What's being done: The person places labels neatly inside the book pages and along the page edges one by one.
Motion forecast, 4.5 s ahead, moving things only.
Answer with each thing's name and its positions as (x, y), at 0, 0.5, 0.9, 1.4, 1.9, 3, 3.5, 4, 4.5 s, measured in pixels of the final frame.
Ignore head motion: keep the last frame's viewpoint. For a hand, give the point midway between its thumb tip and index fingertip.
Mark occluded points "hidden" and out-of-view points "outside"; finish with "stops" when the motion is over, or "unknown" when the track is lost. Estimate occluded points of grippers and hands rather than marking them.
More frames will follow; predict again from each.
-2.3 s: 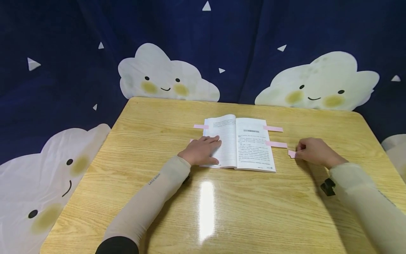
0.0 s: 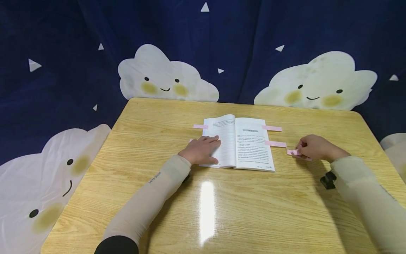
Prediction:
pink paper label strip: (301, 152) (301, 152) (301, 152) (302, 151) (302, 150) (285, 155) (277, 159) stops
right hand: (299, 153) (300, 153) (300, 152) (301, 152) (301, 151) (281, 155) (274, 158) stops

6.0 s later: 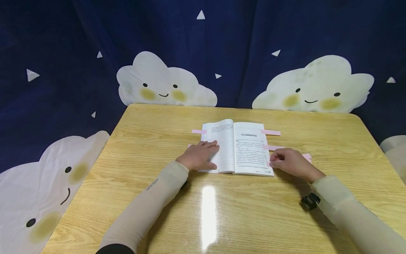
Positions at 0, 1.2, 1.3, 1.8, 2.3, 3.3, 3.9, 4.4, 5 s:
pink paper label strip: (277, 164) (276, 164) (276, 164) hidden hidden hidden hidden hidden (284, 169)
right hand: (272, 164) (272, 163) (271, 163) (274, 166) (275, 168) (275, 171) (271, 171) (272, 170) (251, 161)

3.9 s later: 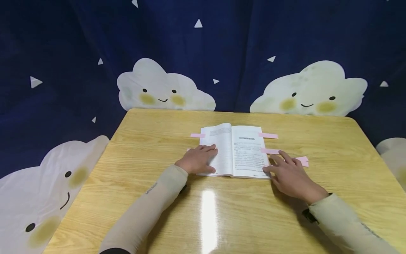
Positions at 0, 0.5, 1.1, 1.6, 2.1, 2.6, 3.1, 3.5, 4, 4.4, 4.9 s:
paperback book with pink cover: (234, 151) (234, 151) (234, 151) (234, 151) (234, 151) (235, 149) (237, 148) (237, 149) (241, 148) (245, 146) (246, 148)
left hand: (219, 160) (219, 159) (220, 157) (218, 157) (190, 156) (199, 166) (209, 164) (215, 159) (226, 155) (246, 155) (243, 163)
right hand: (268, 174) (270, 172) (249, 164) (230, 161) (230, 162) (231, 161) (231, 162) (231, 158) (238, 148) (246, 142) (258, 149)

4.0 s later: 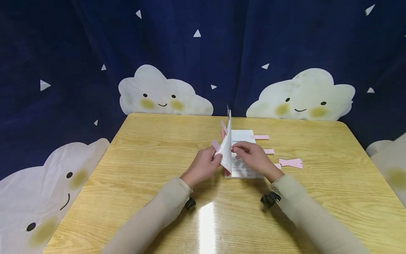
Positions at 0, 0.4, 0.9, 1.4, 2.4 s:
left hand: (223, 156) (243, 155) (240, 164) (238, 168) (232, 166)
right hand: (234, 149) (243, 144) (254, 150) unknown

